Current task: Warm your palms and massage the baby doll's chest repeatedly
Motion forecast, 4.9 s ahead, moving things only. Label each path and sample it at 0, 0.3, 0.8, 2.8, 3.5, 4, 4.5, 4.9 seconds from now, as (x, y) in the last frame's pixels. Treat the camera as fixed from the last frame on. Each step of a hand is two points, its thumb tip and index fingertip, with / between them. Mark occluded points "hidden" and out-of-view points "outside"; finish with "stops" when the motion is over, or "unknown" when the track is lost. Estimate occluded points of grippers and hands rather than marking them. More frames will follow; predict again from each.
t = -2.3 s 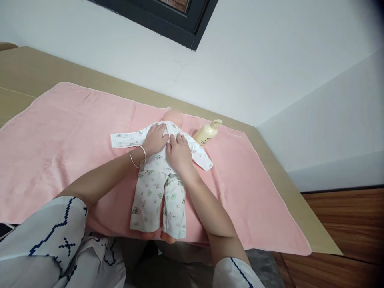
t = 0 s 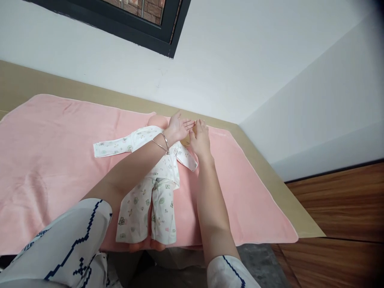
left hand: (182, 113)/(191, 120) (176, 113)/(190, 120) (154, 122)/(168, 128) (146, 119)/(148, 108) (138, 124)/(154, 107) (143, 118)/(164, 115) (147, 130)/(152, 132) (146, 132)/(152, 132)
right hand: (191, 131)/(196, 121) (188, 129)/(194, 120) (177, 131)/(196, 121) unknown

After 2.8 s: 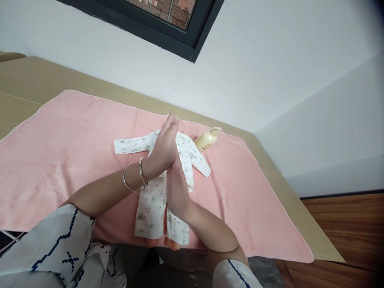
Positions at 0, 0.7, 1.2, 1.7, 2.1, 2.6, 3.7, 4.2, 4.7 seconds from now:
left hand: (180, 122)/(178, 112) (176, 127)/(190, 111) (179, 122)/(196, 120) (168, 131)/(172, 133) (166, 133)/(171, 133) (166, 133)/(170, 130) (172, 143)/(176, 137) (172, 141)/(172, 133) (173, 143)/(172, 136)

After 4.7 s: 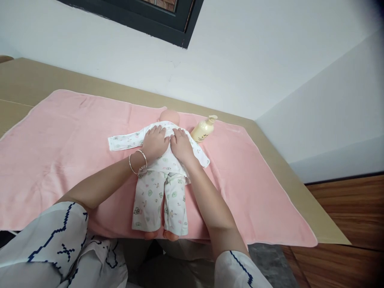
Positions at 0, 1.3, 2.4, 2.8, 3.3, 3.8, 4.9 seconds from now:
left hand: (167, 136)/(166, 130) (164, 135)/(164, 128) (166, 136)/(166, 131) (166, 137)/(164, 134) (164, 134)/(164, 126) (163, 134)/(164, 128) (171, 137)/(174, 124)

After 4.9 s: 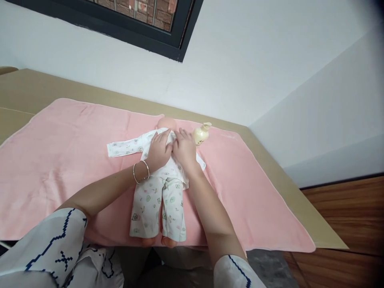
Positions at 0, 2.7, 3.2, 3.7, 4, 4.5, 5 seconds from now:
left hand: (169, 143)/(172, 131) (193, 152)/(214, 148) unknown
right hand: (177, 140)/(174, 131) (160, 183)/(190, 135) (135, 215)/(142, 157) (156, 172)/(168, 129) (144, 176)/(155, 135) (161, 143)/(158, 133) (165, 145)/(166, 135)

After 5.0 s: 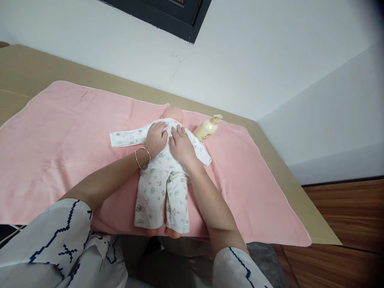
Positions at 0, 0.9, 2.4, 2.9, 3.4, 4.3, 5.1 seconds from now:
left hand: (164, 130)/(169, 126) (164, 131)/(169, 127) (168, 134)/(171, 127) (169, 135)/(172, 128) (172, 141)/(173, 133) (167, 133)/(166, 125) (170, 141)/(171, 130)

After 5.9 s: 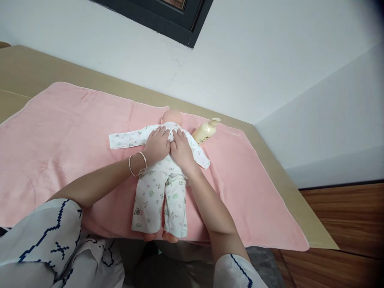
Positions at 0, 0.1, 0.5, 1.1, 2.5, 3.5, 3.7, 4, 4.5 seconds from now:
right hand: (172, 142)/(173, 131) (170, 144)/(171, 132) (179, 134)/(179, 126) (179, 135)/(179, 123) (172, 139)/(173, 130) (171, 141)/(173, 132) (174, 136)/(176, 129) (173, 140)/(175, 130) (184, 135)/(182, 126)

